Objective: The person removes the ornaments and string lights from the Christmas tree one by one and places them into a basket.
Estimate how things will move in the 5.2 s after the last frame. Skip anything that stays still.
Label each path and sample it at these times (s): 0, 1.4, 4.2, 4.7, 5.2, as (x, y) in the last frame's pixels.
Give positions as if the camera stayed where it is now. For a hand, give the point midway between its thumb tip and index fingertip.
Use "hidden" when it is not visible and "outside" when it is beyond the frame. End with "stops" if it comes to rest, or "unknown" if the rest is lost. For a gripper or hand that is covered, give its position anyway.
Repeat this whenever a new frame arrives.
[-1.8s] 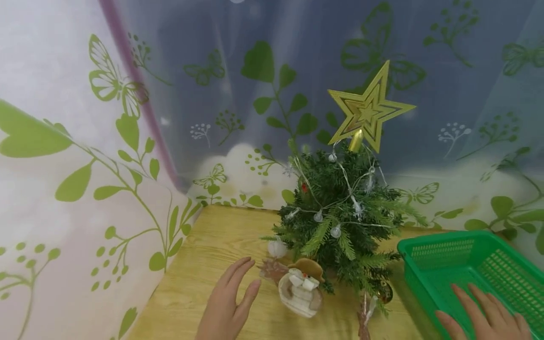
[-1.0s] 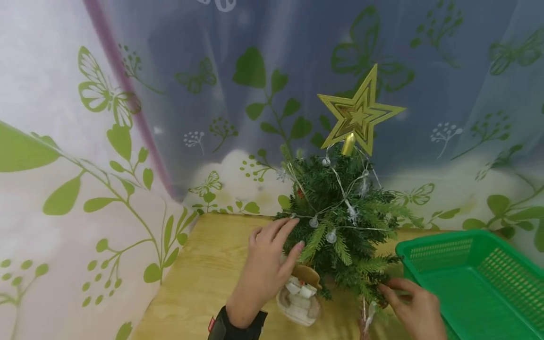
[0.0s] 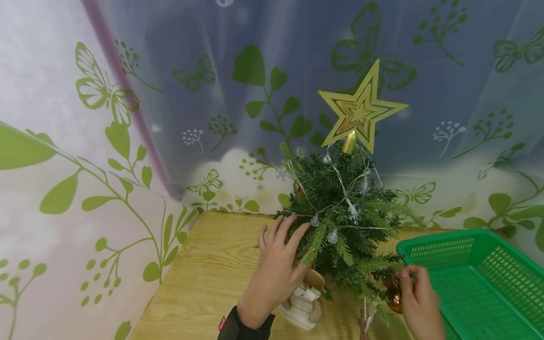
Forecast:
gold ball ornament: (395, 298) (404, 306) hidden hidden hidden
left hand: (308, 238) (308, 241) (283, 244) (292, 262) (312, 283)

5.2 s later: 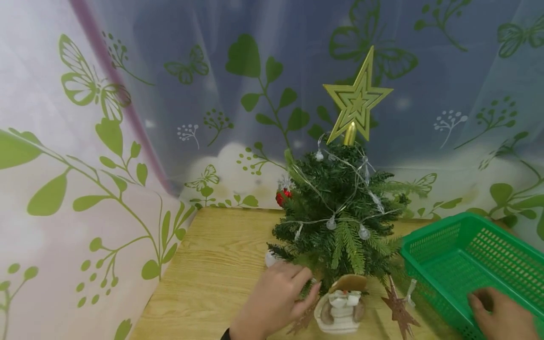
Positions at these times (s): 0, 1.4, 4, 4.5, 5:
glittery rose-gold star ornament: (400, 310) (412, 305) hidden hidden hidden
left hand: (312, 279) (336, 298) (337, 295) stops

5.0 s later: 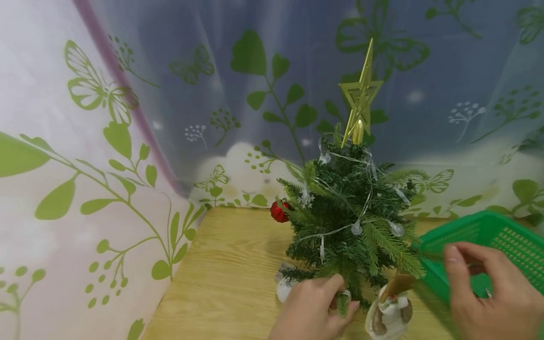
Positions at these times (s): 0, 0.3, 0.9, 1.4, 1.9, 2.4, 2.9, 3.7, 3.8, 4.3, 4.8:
white and gold angel ornament: (390, 310) (390, 310) (395, 311) (401, 304) (420, 310) (428, 307) (440, 295) (468, 291) (468, 291) (482, 296) hidden
left hand: (347, 295) (344, 296) (346, 295) (346, 291) (318, 275) (303, 237) (304, 243) (305, 244) (305, 244) (310, 250) (313, 254)
right hand: (427, 239) (390, 243) (391, 238) (403, 247) (411, 248) (414, 250) (423, 260) (439, 258) (439, 257) (487, 251) unknown

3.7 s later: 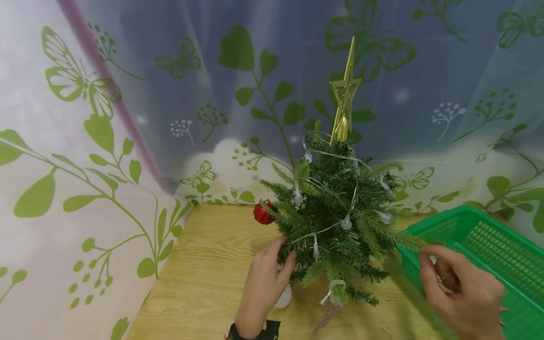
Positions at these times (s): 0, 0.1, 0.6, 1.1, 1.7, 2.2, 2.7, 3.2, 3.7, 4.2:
white and gold angel ornament: (444, 281) (444, 282) (457, 286) hidden hidden hidden (482, 314) stops
glittery rose-gold star ornament: (326, 318) (326, 318) (326, 318) (326, 318) (326, 318) (326, 318) (326, 318) (326, 318) (372, 316) (384, 319)
left hand: (293, 240) (293, 240) (297, 245) (300, 249) (303, 252) (304, 254) (306, 255) (309, 257) (318, 260) (319, 262)
right hand: (419, 251) (419, 251) (463, 244) unknown

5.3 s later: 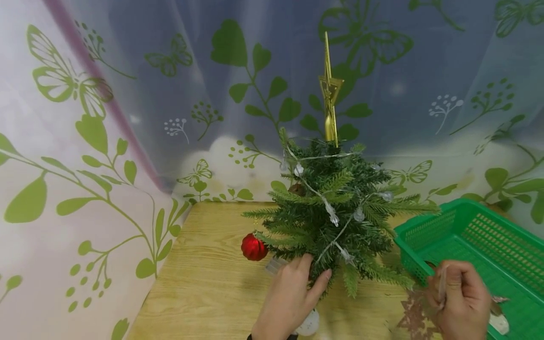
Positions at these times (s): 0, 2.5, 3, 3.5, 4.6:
glittery rose-gold star ornament: (416, 316) (488, 303) (495, 304) stops
white ball ornament: (309, 323) (309, 323) (309, 323) (309, 323) (326, 327)
left hand: (320, 259) (322, 263) (304, 259) (254, 227) (264, 230)
right hand: (434, 265) (491, 258) unknown

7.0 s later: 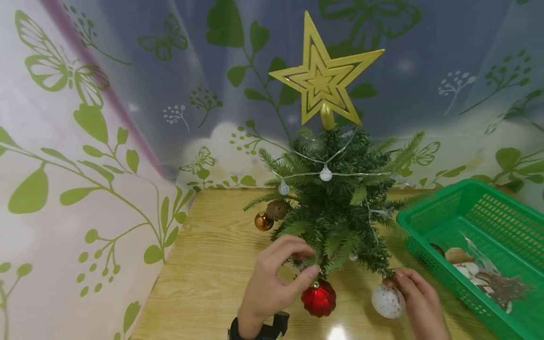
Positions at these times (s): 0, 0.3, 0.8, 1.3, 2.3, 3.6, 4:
white ball ornament: (388, 300) (390, 293) (397, 296) (416, 289) (434, 244) stops
left hand: (314, 255) (335, 266) (357, 274) (362, 276) (365, 279) (258, 218) (264, 223)
right hand: (388, 267) (390, 253) (396, 260) (421, 258) (432, 238) (384, 270) (388, 270)

